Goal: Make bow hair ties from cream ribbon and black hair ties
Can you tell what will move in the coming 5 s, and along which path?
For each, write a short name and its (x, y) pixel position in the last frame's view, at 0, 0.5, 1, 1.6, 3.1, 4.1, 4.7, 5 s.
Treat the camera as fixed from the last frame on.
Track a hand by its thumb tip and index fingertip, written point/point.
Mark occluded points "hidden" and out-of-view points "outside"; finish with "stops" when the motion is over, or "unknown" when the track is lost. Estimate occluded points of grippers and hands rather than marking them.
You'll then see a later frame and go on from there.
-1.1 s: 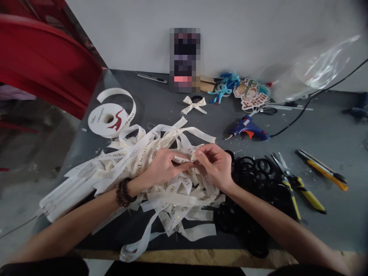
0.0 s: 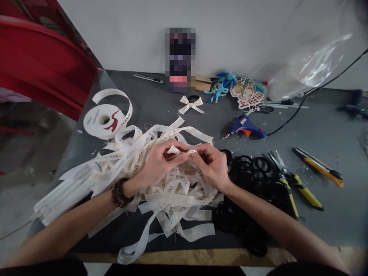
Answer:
cream ribbon bow: (184, 153) (185, 155) (188, 155) (188, 155) (188, 159) (188, 153) (188, 156) (183, 155)
left hand: (191, 159)/(190, 151) (183, 156)/(183, 157) (184, 156)/(186, 155) (185, 156)/(185, 154) (189, 161)/(186, 163) (188, 157)/(185, 146) (188, 160)/(186, 143) (190, 160)/(183, 148)
right hand: (191, 154)/(191, 153) (185, 160)/(189, 157) (189, 158)/(188, 156) (188, 157)/(188, 157) (189, 159)/(192, 161) (190, 156)/(192, 154) (190, 155)/(190, 151) (191, 156)/(192, 156)

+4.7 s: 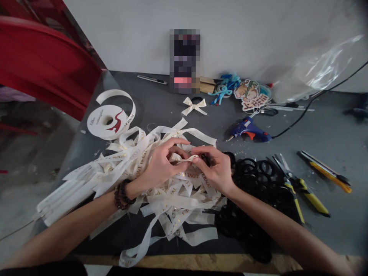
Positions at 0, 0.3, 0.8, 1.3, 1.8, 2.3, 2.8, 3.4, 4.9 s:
left hand: (192, 163)/(190, 145) (194, 162)/(186, 150) (196, 168)/(193, 158) (195, 164)/(191, 150) (191, 160)/(191, 156) (192, 160)/(184, 164) (195, 169)/(189, 158) (193, 160)/(190, 147) (191, 161)/(188, 160)
right hand: (194, 157)/(193, 153) (195, 158)/(195, 159) (197, 157)/(196, 159) (198, 158)/(199, 145) (196, 158)/(197, 143) (197, 154)/(196, 152) (206, 150)/(208, 141) (197, 156)/(202, 145) (196, 159)/(202, 139)

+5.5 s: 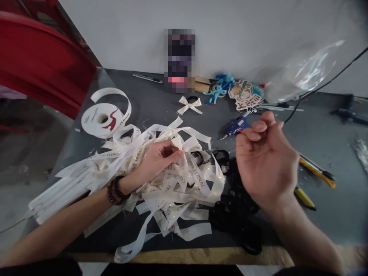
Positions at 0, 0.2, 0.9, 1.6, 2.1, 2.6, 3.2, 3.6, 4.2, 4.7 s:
cream ribbon bow: (185, 150) (183, 151) (189, 157) (178, 141) (181, 145) stops
blue hot glue gun: (238, 125) (238, 125) (243, 124) (255, 106) (216, 130) (217, 129) (214, 131) stops
left hand: (184, 153)/(179, 156) (184, 152)/(178, 156) (192, 165)/(185, 166) (182, 147)/(182, 150) (184, 151)/(180, 152) stops
right hand: (269, 121)/(256, 122) (242, 120)/(241, 122) (240, 132)/(250, 127) (240, 121)/(249, 114) (213, 139)/(219, 136) (218, 138)/(222, 138) (219, 139)/(223, 144) (218, 138)/(223, 145) (219, 138)/(222, 144) (219, 138)/(219, 140)

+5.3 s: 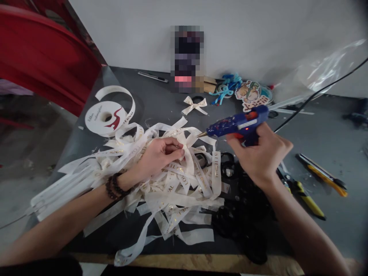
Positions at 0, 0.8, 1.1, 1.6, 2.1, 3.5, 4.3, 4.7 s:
black hair tie: hidden hidden hidden hidden (241, 171) (209, 166) (211, 159) (199, 163)
left hand: (186, 153)/(183, 152) (186, 158)/(182, 157) (187, 156)/(182, 157) (186, 158)/(181, 158) stops
right hand: (231, 134)/(240, 135) (235, 133)/(247, 127) (240, 138)/(239, 138) (236, 157)/(234, 159) (237, 170)/(235, 176) (203, 163)/(203, 164) (202, 157)/(196, 154) (194, 160)/(195, 154)

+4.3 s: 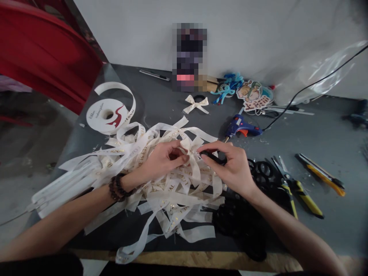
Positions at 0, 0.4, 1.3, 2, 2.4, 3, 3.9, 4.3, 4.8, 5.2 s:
cream ribbon bow: (190, 150) (191, 151) (191, 152) (192, 154) (190, 154) (191, 153) (192, 154) stops
black hair tie: (213, 157) (201, 162) (200, 162) (199, 165) (195, 167) (197, 165) (193, 171) (190, 172) (195, 171) (196, 167)
left hand: (189, 158)/(184, 160) (187, 159)/(183, 159) (187, 162)/(186, 161) (190, 162)/(186, 165) (185, 161)/(183, 164) (187, 161)/(185, 163) (185, 163)/(185, 164) (182, 162)/(185, 164) (186, 163)/(188, 163) (188, 162)/(190, 158)
right hand: (204, 156)/(198, 152) (196, 158)/(197, 152) (195, 157)/(198, 155) (194, 160)/(199, 158) (195, 163)/(194, 159) (195, 160)/(194, 158) (194, 163)/(193, 163) (198, 157)/(196, 164) (195, 165)/(192, 151) (195, 163)/(194, 149)

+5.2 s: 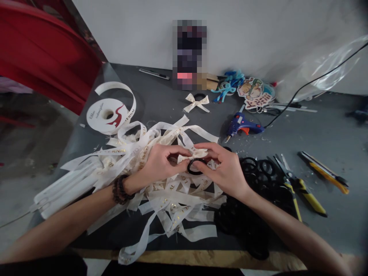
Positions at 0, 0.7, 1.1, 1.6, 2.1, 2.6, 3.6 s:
cream ribbon bow: (194, 155) (197, 158) (197, 157) (199, 156) (200, 155) (202, 159) (191, 155)
right hand: (196, 162)/(195, 148) (196, 162)/(192, 150) (199, 162)/(196, 137) (199, 161)/(203, 133) (201, 158)/(203, 132) (205, 161)/(204, 133) (194, 152)/(196, 131)

